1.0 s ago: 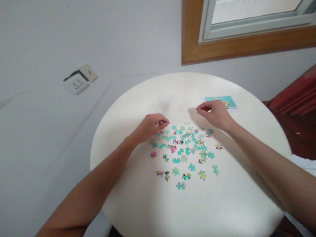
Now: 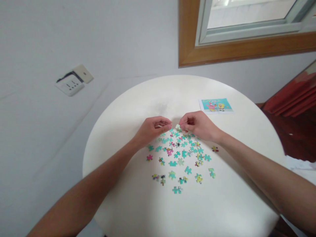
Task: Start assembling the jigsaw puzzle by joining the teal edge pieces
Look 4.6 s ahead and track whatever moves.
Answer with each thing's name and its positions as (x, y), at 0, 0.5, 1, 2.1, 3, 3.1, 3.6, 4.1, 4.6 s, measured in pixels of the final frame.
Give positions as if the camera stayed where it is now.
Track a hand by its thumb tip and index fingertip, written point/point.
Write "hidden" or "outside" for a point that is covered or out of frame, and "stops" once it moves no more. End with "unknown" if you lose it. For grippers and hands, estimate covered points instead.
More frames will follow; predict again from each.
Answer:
pale green puzzle piece: (178, 127) (143, 131) hidden hidden hidden hidden hidden hidden hidden
teal puzzle piece: (172, 131) (172, 131) (172, 131) (166, 127) (167, 129) (167, 129) (167, 129) (166, 128) (174, 126)
left hand: (172, 127)/(172, 125) (143, 133)/(144, 132) (163, 127)/(163, 124) (166, 129)/(168, 127) (163, 128)/(170, 126) (164, 127)/(169, 124) (165, 127)/(167, 125) (166, 130)/(167, 128) (173, 125)/(174, 123)
right hand: (180, 127)/(181, 128) (187, 116)/(186, 119) (192, 112)/(191, 116) (187, 119)/(185, 123) (186, 120)/(185, 125) (186, 121)/(185, 125) (185, 121)/(184, 125) (184, 122)/(183, 126) (176, 128)/(176, 132)

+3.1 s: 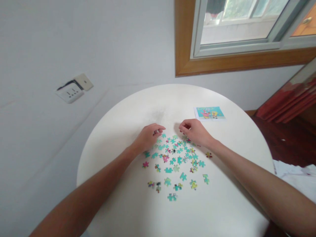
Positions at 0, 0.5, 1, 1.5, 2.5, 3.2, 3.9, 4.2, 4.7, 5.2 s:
teal puzzle piece: (164, 136) (164, 136) (163, 135) (171, 132) (167, 128) (158, 128) (147, 134) (139, 147) (135, 153) (135, 152)
left hand: (161, 134)/(166, 131) (162, 134)/(164, 132) (163, 137)/(164, 135) (170, 132)/(170, 130) (165, 130)/(166, 126) (157, 131)/(157, 128) (146, 135)/(146, 134) (137, 147)/(140, 146) (131, 153)/(134, 152) (132, 153)/(133, 152)
right hand: (182, 128)/(180, 132) (181, 128)/(180, 132) (180, 129)/(179, 133) (172, 134)/(172, 139) (185, 116)/(183, 122) (205, 105)/(200, 108) (202, 106)/(199, 110) (200, 108)/(197, 111) stops

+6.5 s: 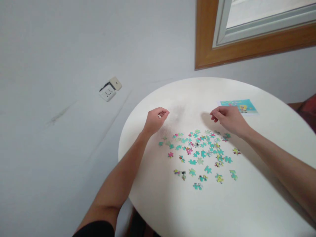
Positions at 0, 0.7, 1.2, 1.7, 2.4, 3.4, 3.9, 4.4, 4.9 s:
left hand: (168, 114)/(169, 114) (170, 138)/(166, 132) (166, 143)/(165, 134) (173, 146)/(172, 134) (183, 129)/(184, 130) (183, 126)/(183, 128) (191, 147)/(193, 146) (194, 148)/(195, 147) (191, 137)/(192, 138)
right hand: (213, 113)/(212, 118) (210, 115)/(209, 120) (210, 115)/(210, 121) (211, 114)/(211, 120) (212, 114)/(211, 119) (222, 113)/(216, 114) stops

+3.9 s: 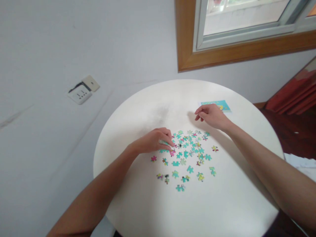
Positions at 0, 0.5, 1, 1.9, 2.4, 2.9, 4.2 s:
left hand: (173, 150)/(175, 149) (176, 151)/(177, 149) (173, 139)/(175, 141) (169, 135)/(169, 138) (169, 134)/(167, 137) stops

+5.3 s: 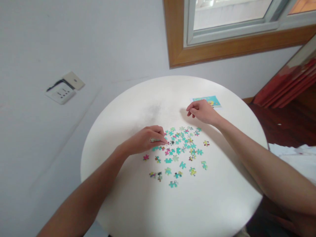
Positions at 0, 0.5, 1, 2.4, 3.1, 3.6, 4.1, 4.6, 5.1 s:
left hand: (166, 144)/(169, 146) (164, 136)/(164, 139) (163, 134)/(162, 136) (160, 131)/(161, 133) (158, 126)/(157, 131) (158, 125)/(156, 130) (158, 125)/(156, 129) stops
right hand: (191, 112)/(187, 113) (191, 112)/(186, 113) (191, 112)/(186, 113) (191, 112)/(187, 113) (192, 111)/(188, 112) (196, 122)/(196, 124) (202, 128)/(204, 129) (195, 127)/(200, 126) (194, 129)/(198, 127)

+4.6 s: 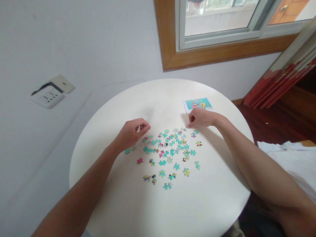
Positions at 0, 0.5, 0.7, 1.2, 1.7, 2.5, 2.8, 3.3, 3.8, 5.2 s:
left hand: (150, 127)/(148, 131) (149, 127)/(148, 131) (149, 127)/(148, 131) (149, 127)/(148, 131) (149, 127)/(147, 131) (150, 127)/(149, 132) (152, 129)/(151, 133) (152, 129)/(151, 134) (151, 129)/(150, 133) (137, 148)/(137, 148)
right hand: (188, 128)/(192, 127) (187, 131)/(190, 129) (187, 135)/(189, 132) (184, 132)/(188, 130) (179, 134)/(181, 132) (177, 137)/(175, 136) (178, 137)/(175, 136) (177, 138)/(176, 135) (179, 137)/(177, 137) (176, 119)/(178, 120)

